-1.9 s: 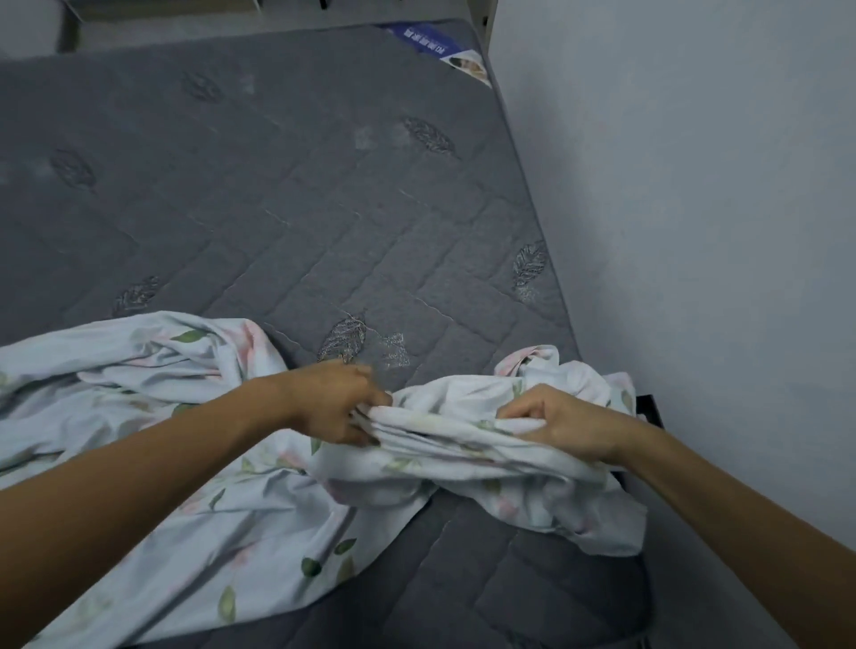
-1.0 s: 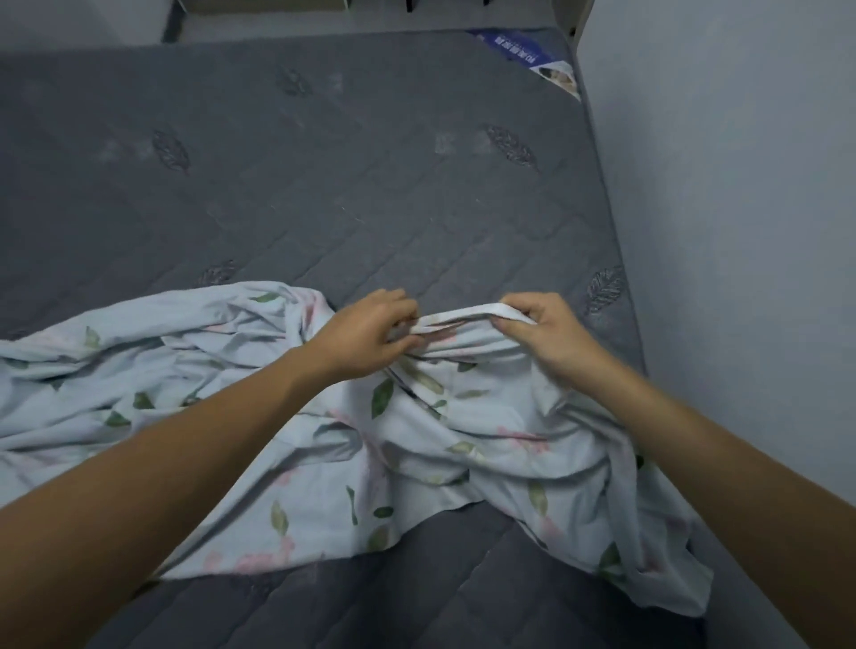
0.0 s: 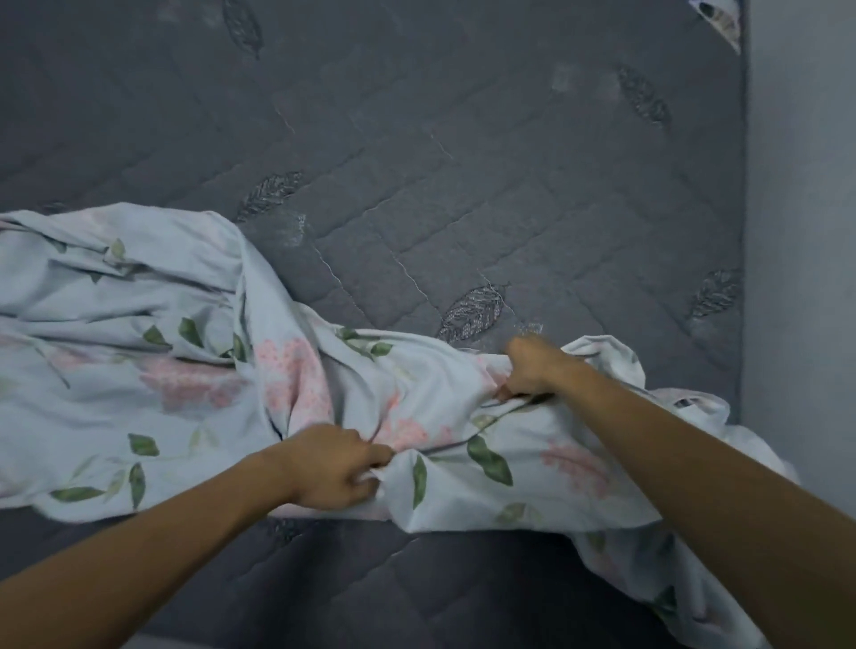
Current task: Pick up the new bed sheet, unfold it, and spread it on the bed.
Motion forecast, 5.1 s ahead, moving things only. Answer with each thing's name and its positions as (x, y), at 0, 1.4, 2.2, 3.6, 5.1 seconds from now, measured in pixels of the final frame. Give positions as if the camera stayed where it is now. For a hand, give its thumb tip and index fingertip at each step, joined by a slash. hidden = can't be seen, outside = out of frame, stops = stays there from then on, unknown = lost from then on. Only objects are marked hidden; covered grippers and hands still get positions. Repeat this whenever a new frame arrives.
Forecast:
pale blue floral bed sheet: (354, 408) (334, 337) (317, 348) (280, 381) (265, 353)
left hand: (374, 485)/(371, 476) (277, 234)/(282, 239) (292, 458)/(300, 444) (254, 521)/(245, 531) (176, 352)/(162, 349)
right hand: (499, 394)/(510, 369) (512, 215)/(519, 228) (440, 262)/(439, 249) (524, 116)/(536, 120) (267, 243)/(272, 225)

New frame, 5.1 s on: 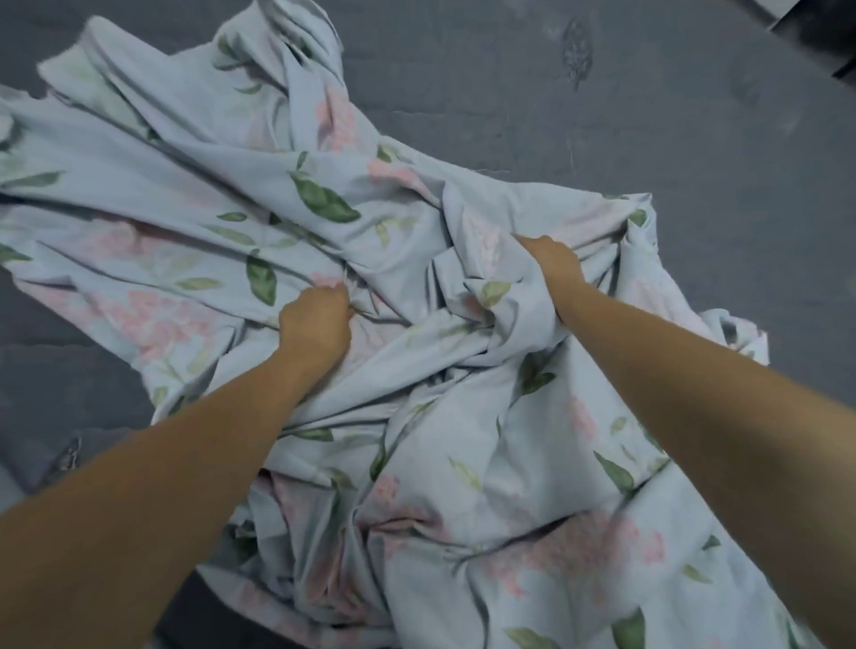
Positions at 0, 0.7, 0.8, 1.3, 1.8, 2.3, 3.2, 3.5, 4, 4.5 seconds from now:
pale blue floral bed sheet: (428, 368) (367, 337) (368, 331) (352, 311) (340, 292) (350, 260) (337, 224) (329, 222) (320, 229) (269, 225)
left hand: (349, 313)/(335, 300) (285, 283)/(264, 264) (243, 296)/(233, 292) (272, 266)/(241, 209) (203, 195)/(185, 160) (251, 192)/(229, 147) (254, 200)/(231, 175) (256, 198)/(233, 169) (254, 202)/(236, 164) (158, 115)/(127, 81)
right hand: (505, 264)/(512, 248) (459, 242)/(455, 222) (470, 229)/(474, 225) (443, 194)/(431, 171) (445, 175)/(475, 159) (452, 175)/(481, 155) (450, 180)/(483, 166) (449, 174)/(485, 162) (443, 167)/(479, 145) (281, 106)/(275, 79)

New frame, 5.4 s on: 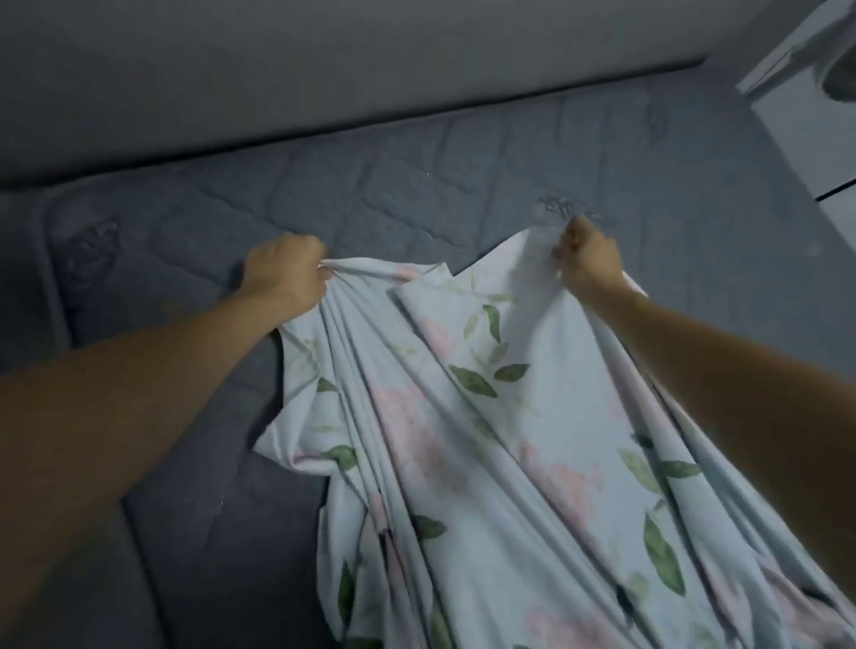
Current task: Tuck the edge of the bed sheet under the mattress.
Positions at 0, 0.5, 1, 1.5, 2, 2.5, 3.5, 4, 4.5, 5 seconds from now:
pale blue floral bed sheet: (515, 468) (461, 370) (467, 316) (474, 312) (472, 296) (458, 309) (412, 301) (411, 331) (379, 319) (357, 347)
left hand: (327, 271)/(314, 268) (281, 226)/(267, 217) (279, 230)/(269, 224) (277, 228)/(271, 227) (285, 229)/(277, 226) (231, 250)/(214, 250) (64, 214)/(44, 223) (77, 301)/(94, 294) (23, 315)/outside outside
right hand: (562, 248)/(568, 249) (482, 230)/(502, 205) (509, 194)/(525, 164) (457, 192)/(478, 170) (374, 239)/(401, 209) (288, 249)/(286, 193) (162, 341)/(184, 332) (148, 401)/(165, 384) (221, 321)/(217, 355) (25, 482)/(115, 431)

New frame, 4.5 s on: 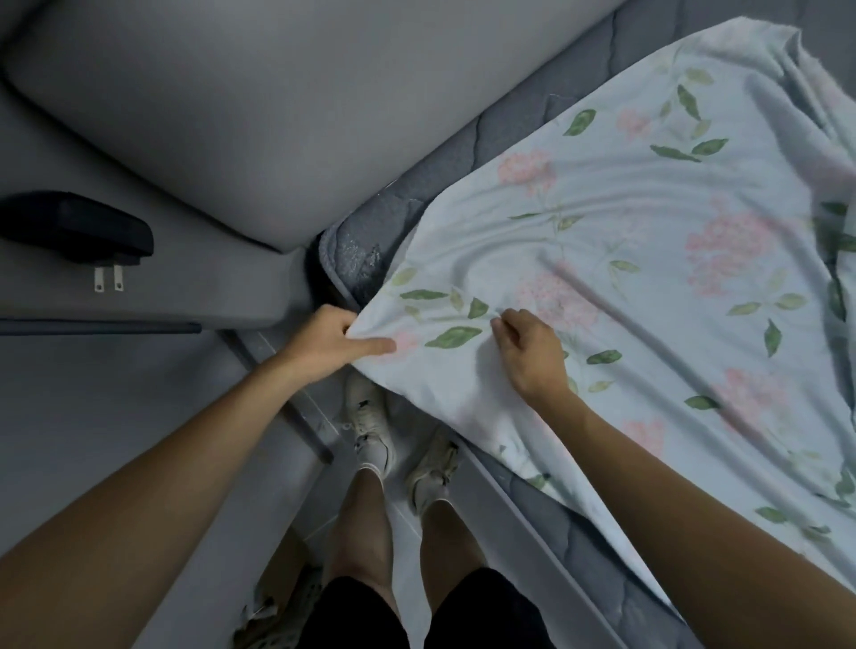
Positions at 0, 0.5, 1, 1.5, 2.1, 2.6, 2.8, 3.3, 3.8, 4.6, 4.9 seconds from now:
pale blue floral bed sheet: (655, 308) (636, 329) (631, 332) (665, 329) (684, 414) (607, 390) (583, 393) (630, 403) (627, 389) (668, 346) (664, 333)
left hand: (390, 348)/(368, 353) (352, 324)/(352, 324) (374, 403)/(378, 382) (443, 354)/(428, 325) (359, 366)/(360, 356) (298, 356)/(297, 340) (274, 354)/(271, 340) (406, 363)/(379, 311) (335, 325)/(325, 318) (431, 253)/(452, 234) (406, 217)/(417, 174)
right hand: (501, 318)/(510, 344) (427, 439)/(447, 400) (477, 391)/(476, 400) (533, 343)/(528, 352) (488, 509)/(509, 480) (452, 505)/(456, 507) (402, 481)/(408, 491) (460, 477)/(475, 458) (473, 451)/(468, 442) (571, 344)/(584, 311) (565, 317)/(574, 276)

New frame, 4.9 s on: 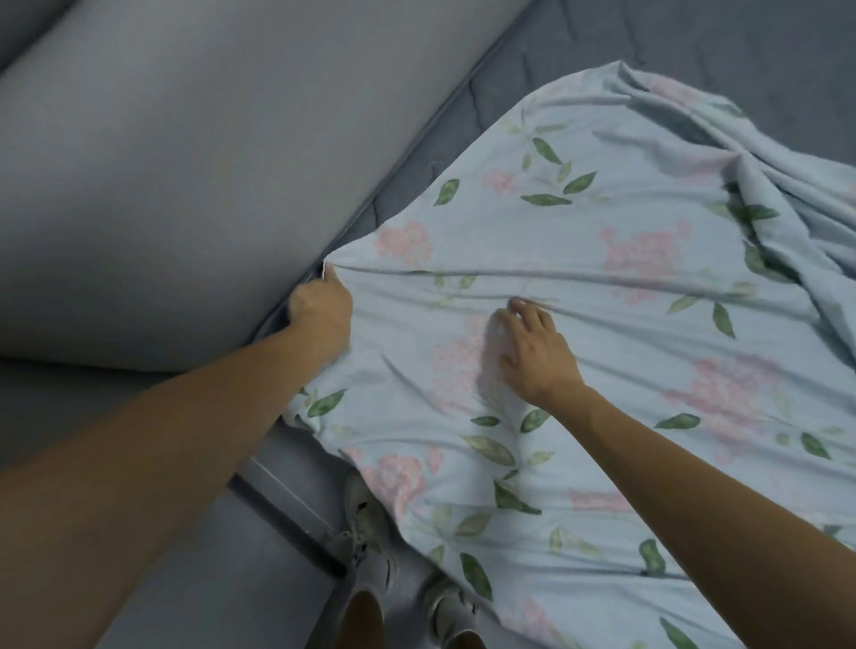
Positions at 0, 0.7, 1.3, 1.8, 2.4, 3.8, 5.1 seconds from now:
pale blue floral bed sheet: (609, 348) (564, 315) (509, 312) (480, 317) (481, 325) (589, 313) (715, 226)
left hand: (324, 308)/(326, 266) (403, 293)/(369, 249) (368, 283)/(345, 263) (353, 303)/(320, 267) (278, 369)/(259, 365) (552, 201)/(553, 165) (627, 143)/(629, 103)
right hand: (509, 359)/(505, 316) (494, 307)/(486, 270) (399, 223)/(402, 220) (372, 237)/(363, 225) (323, 331)/(305, 323) (645, 219)/(661, 186) (670, 193)/(692, 165)

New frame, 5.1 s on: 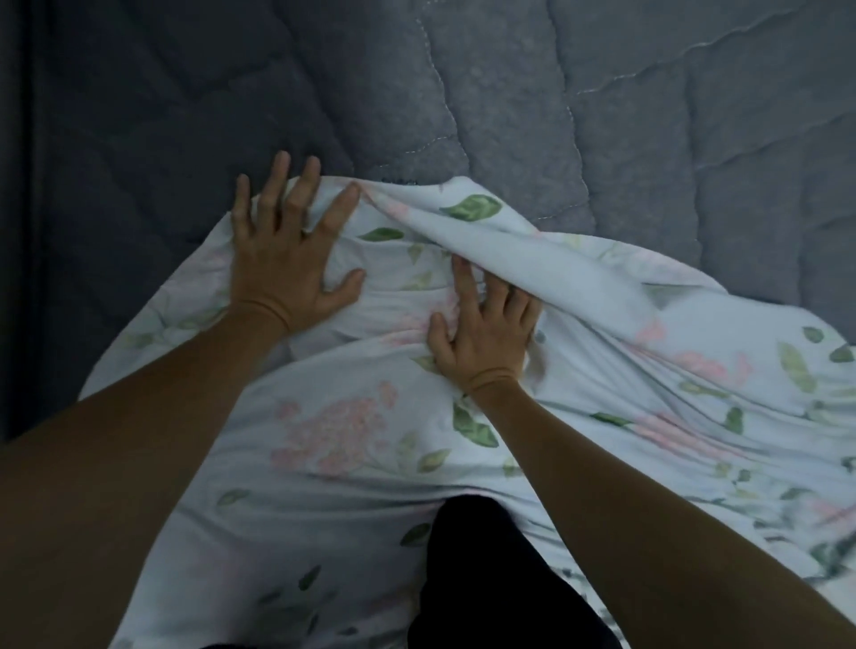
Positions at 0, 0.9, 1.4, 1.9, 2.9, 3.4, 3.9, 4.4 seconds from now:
pale blue floral bed sheet: (461, 428) (530, 437) (557, 447) (589, 463) (524, 345) (449, 125) (444, 59) (480, 14)
left hand: (358, 260)/(344, 182) (351, 267)/(331, 204) (518, 304)/(534, 287) (548, 385)/(547, 331) outside outside outside outside
right hand: (441, 307)/(471, 253) (461, 319)/(477, 274) (619, 350)/(703, 282) (638, 379)/(696, 334) outside outside outside outside

